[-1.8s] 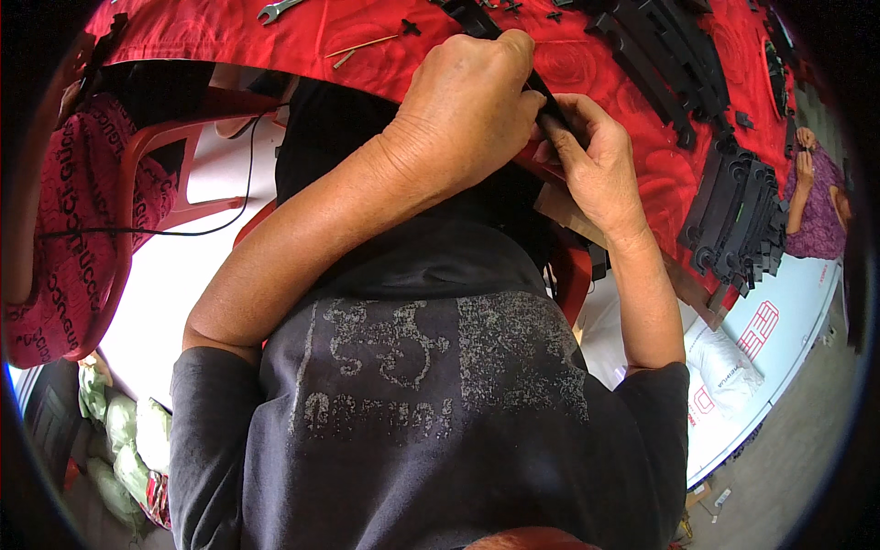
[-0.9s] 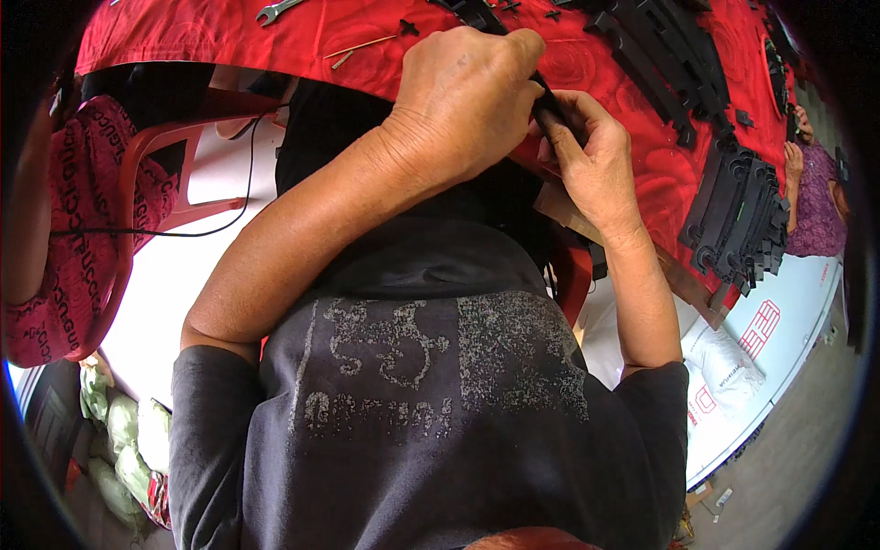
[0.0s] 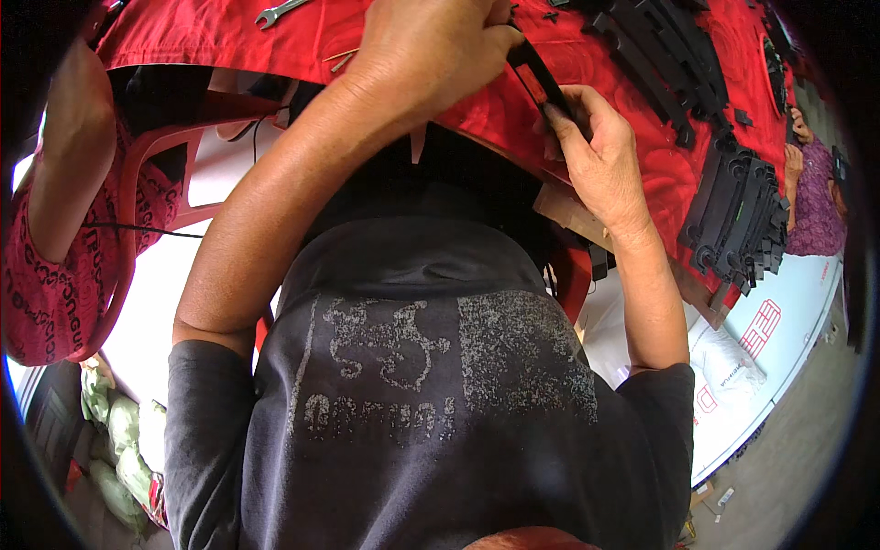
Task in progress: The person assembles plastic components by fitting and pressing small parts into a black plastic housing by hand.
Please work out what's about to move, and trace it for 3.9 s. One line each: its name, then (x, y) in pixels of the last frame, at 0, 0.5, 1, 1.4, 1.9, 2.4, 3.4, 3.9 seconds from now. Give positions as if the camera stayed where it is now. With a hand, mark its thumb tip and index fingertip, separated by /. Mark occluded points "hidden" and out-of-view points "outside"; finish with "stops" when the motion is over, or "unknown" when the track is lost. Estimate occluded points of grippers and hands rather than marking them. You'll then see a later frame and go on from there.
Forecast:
long black plastic housing: (542, 82) (537, 84) (537, 100) (541, 106) stops
left hand: (514, 30)/(489, 24) (503, 41)/(478, 42) (513, 84)/(496, 76) unknown
right hand: (548, 115)/(546, 102) (544, 119)/(542, 106) (547, 132)/(537, 110) (546, 135)/(537, 112) (544, 131)/(534, 112) (542, 131)/(533, 113) (531, 124)/(526, 116) (534, 127)/(542, 134)

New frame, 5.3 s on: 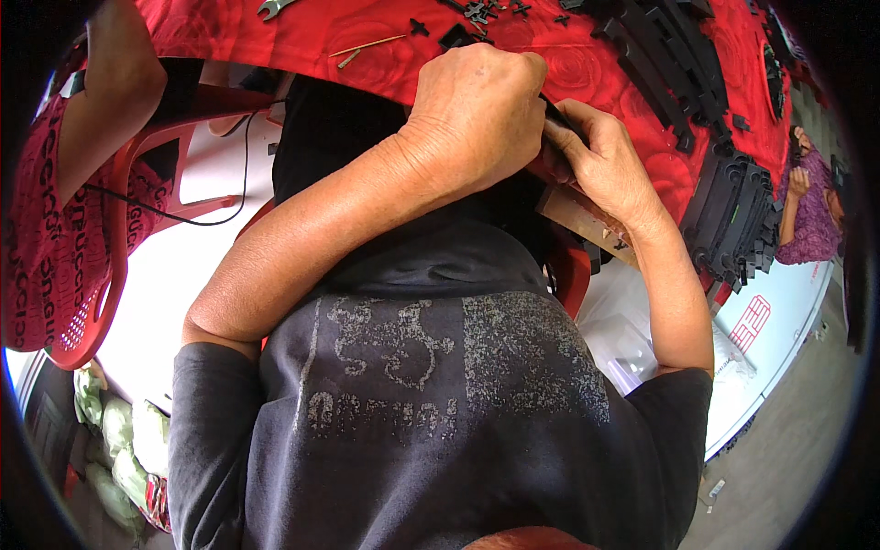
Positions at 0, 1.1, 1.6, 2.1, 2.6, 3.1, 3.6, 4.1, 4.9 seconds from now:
long black plastic housing: (547, 110) (550, 116) (550, 119) (545, 113) (541, 110) (540, 110) (541, 109) (556, 97) (556, 90)
left hand: (529, 101)/(513, 94) (532, 105)/(519, 101) (532, 112)/(521, 111) (526, 114)/(516, 111) (521, 117)/(513, 110) (523, 130)/(512, 107) (517, 137)/(510, 109) (534, 137)/(524, 107) (559, 109)/(521, 109)
right hand: (542, 127)/(541, 130) (542, 130)/(539, 124) (555, 129)/(549, 114) (550, 128)/(546, 116) (549, 127)/(545, 113) (549, 128)/(545, 111) (550, 129)/(546, 114) (551, 114)/(553, 114) (553, 99)/(555, 95)

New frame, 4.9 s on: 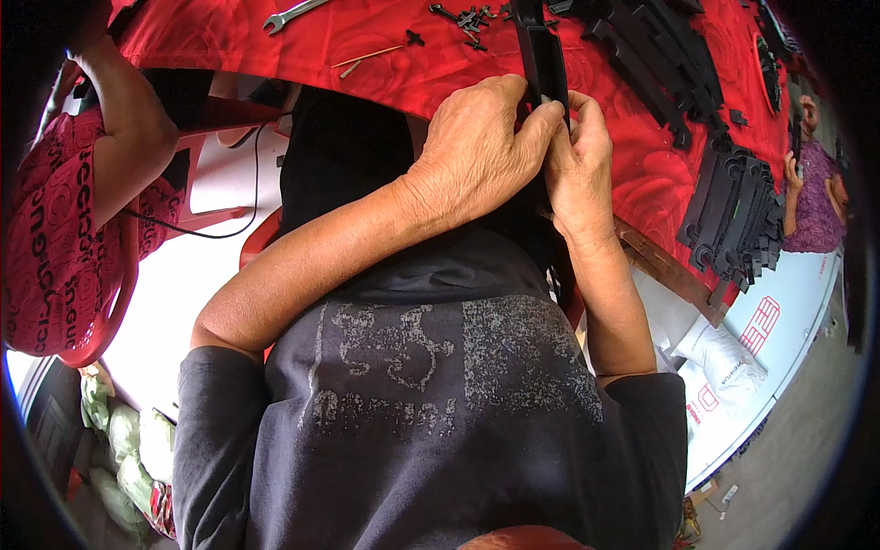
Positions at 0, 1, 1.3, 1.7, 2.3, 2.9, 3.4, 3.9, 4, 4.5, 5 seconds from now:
long black plastic housing: (549, 94) (543, 103) (538, 108) (544, 122) (553, 146) (557, 147) (564, 151) (577, 167) (578, 170) (582, 197) (580, 210)
left hand: (552, 111)/(516, 114) (533, 91)/(508, 97) (532, 95)/(506, 103) (537, 123)/(508, 127) (542, 163)/(521, 177) (548, 154)/(530, 198) (554, 150)/(522, 220) (565, 173)/(544, 227) (567, 179)/(551, 223) (556, 209)/(542, 244) (556, 220)/(535, 256)
right hand: (546, 102)/(549, 99) (537, 129)/(554, 80) (530, 147)/(562, 90) (626, 110)/(598, 83) (612, 88)/(587, 78) (610, 100)/(585, 88) (616, 119)/(586, 78) (626, 143)/(595, 94) (625, 147)/(596, 98) (627, 179)/(605, 116) (623, 194)/(606, 130)

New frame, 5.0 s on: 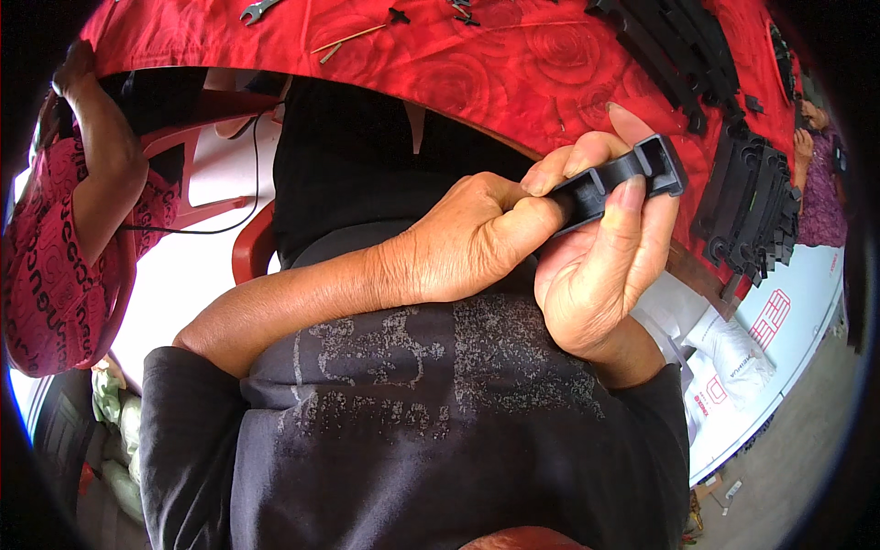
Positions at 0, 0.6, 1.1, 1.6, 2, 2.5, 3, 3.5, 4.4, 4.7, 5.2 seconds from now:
long black plastic housing: (584, 198) (585, 191) (591, 188) (592, 187) (586, 185) (578, 192) (573, 186) (568, 184) (587, 162) (564, 173) (564, 171)
left hand: (558, 208)/(538, 246) (555, 206)/(544, 205) (565, 197)/(555, 201) (560, 196)/(559, 201) (549, 198)/(540, 224) (543, 199)/(539, 228) (520, 200)/(524, 181) (510, 216)/(514, 187) (521, 184)/(574, 161) (516, 195)/(521, 163) (546, 182)/(530, 207)
right hand: (632, 182)/(613, 109) (656, 169)/(634, 107) (662, 169)/(635, 109) (661, 169)/(634, 108) (644, 165)/(611, 120) (627, 167)/(598, 130) (655, 155)/(630, 118) (652, 146)/(632, 116) (647, 135)/(610, 102) (645, 131)/(613, 101) (642, 138)/(605, 102)

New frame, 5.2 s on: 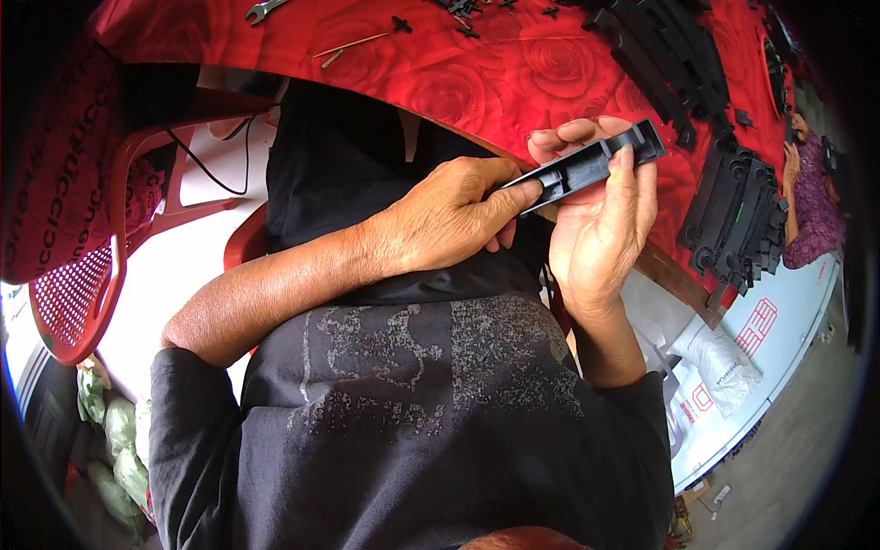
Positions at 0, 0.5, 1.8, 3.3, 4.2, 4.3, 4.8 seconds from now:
long black plastic housing: (555, 180) (552, 168) (768, 232) hidden hidden hidden hidden
long black plastic housing: (646, 74) (646, 74) (646, 74) (628, 63) (556, 57) stops
left hand: (537, 190)/(520, 215) (538, 178)/(516, 211) (522, 516)/(583, 475) (488, 82)/(490, 74) outside outside outside
right hand: (632, 150)/(597, 115) (616, 140)/(593, 100) (764, 272)/(763, 274) (647, 99)/(655, 90) (589, 72)/(590, 75) stops

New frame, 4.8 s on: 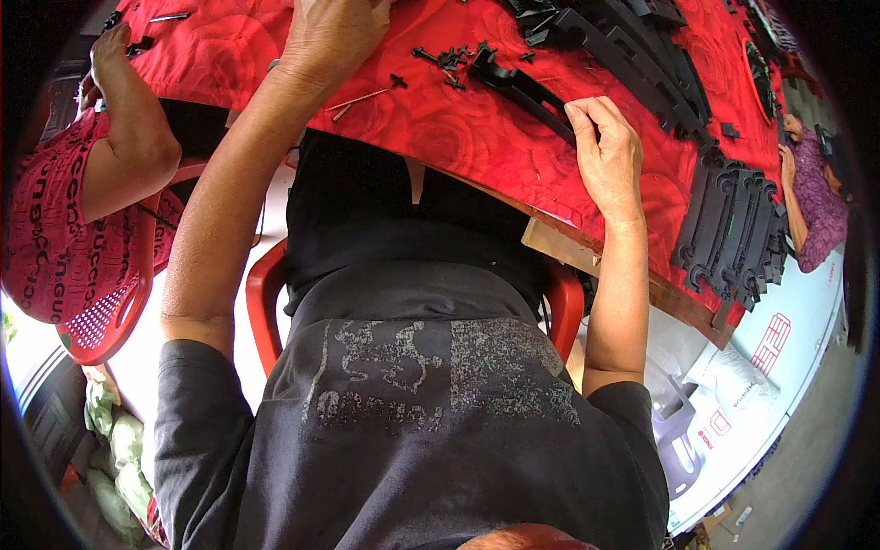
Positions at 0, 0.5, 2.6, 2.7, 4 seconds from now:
long black plastic housing: (531, 98) (522, 100) (486, 117) (487, 118) (469, 122)
left hand: outside outside (485, 123)/(492, 109) (484, 125)/(492, 111) (485, 152)/(499, 121)
right hand: (568, 106)/(572, 110) (566, 116)/(569, 109) (545, 142)/(540, 117) (545, 142)/(539, 117) (515, 132)/(521, 121)

